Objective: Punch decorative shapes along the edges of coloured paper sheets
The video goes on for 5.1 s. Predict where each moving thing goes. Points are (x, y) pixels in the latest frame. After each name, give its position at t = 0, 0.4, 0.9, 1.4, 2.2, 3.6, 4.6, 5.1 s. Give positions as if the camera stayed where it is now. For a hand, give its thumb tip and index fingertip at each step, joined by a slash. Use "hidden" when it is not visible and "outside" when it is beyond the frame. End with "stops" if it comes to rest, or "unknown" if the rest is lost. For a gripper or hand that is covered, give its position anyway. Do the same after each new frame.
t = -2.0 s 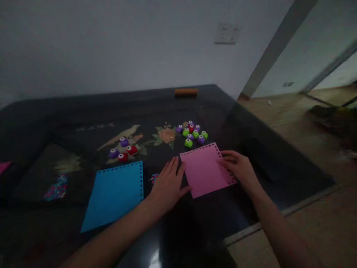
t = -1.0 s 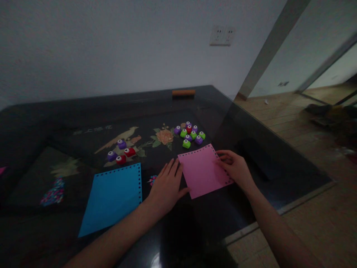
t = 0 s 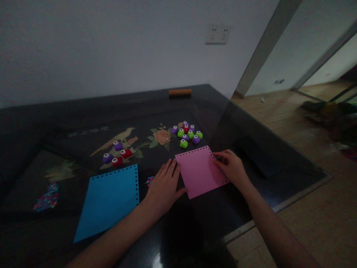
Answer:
blue paper sheet with punched edges: (109, 199) (109, 199) (109, 199) (109, 199) (109, 199) (112, 199) (103, 194) (111, 189)
left hand: (186, 188)/(180, 165) (186, 188)/(180, 165) (186, 189)/(180, 165) (186, 186)/(181, 164) (100, 177)/(106, 169) (110, 191)/(110, 172) (84, 177)/(92, 169) (105, 201)/(114, 185)
right hand: (215, 160)/(212, 155) (215, 159)/(212, 155) (215, 159)/(212, 155) (215, 156)/(215, 152) (200, 156)/(197, 155) (134, 179)/(132, 168) (125, 167)/(130, 167) (126, 158)/(132, 157)

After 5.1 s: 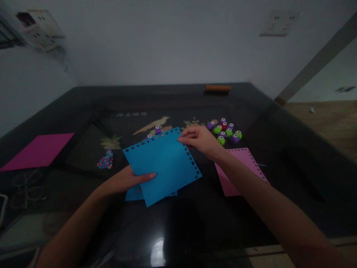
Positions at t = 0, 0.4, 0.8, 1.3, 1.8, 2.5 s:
blue paper sheet with punched edges: (162, 165) (161, 164) (154, 151) (120, 132) (121, 135) (147, 147)
red craft punch: (166, 139) (166, 139) (166, 139) (166, 139) (166, 137) (190, 149)
left hand: (154, 173)/(157, 163) (155, 175)/(155, 174) (151, 165)/(142, 174) (135, 148)/(129, 146) (139, 149)/(134, 146) (158, 161)/(150, 175)
right hand: (177, 140)/(180, 141) (177, 140)/(180, 141) (182, 129)/(183, 137) (172, 139)/(172, 140) (166, 143)/(163, 136) (186, 157)/(185, 148)

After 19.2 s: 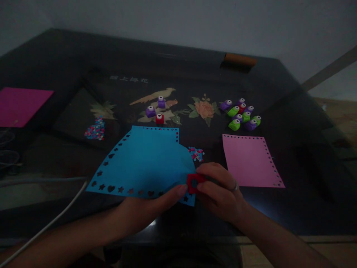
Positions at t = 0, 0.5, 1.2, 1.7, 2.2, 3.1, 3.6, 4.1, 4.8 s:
blue paper sheet with punched edges: hidden (152, 175) (150, 171) (146, 166) (145, 168) (142, 171) (143, 170) stops
right hand: (198, 187)/(194, 190) (199, 187)/(193, 192) (199, 186)/(190, 185) (197, 186)/(193, 180) (199, 186)/(193, 181) (197, 185)/(191, 180) (198, 185)/(192, 182) stops

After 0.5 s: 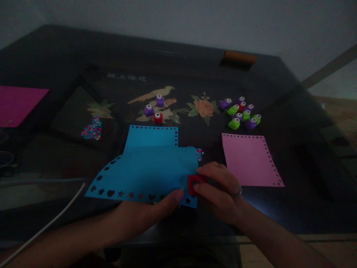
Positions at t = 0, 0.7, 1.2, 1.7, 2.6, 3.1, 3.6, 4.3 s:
blue paper sheet with punched edges: (151, 175) (148, 171) (144, 166) (143, 168) (141, 171) (142, 170) stops
red craft punch: (196, 185) (193, 182) stops
right hand: (199, 188)/(192, 192) (198, 186)/(189, 186) (196, 187)/(192, 181) (198, 187)/(192, 181) (196, 186)/(190, 180) (197, 186)/(191, 183) stops

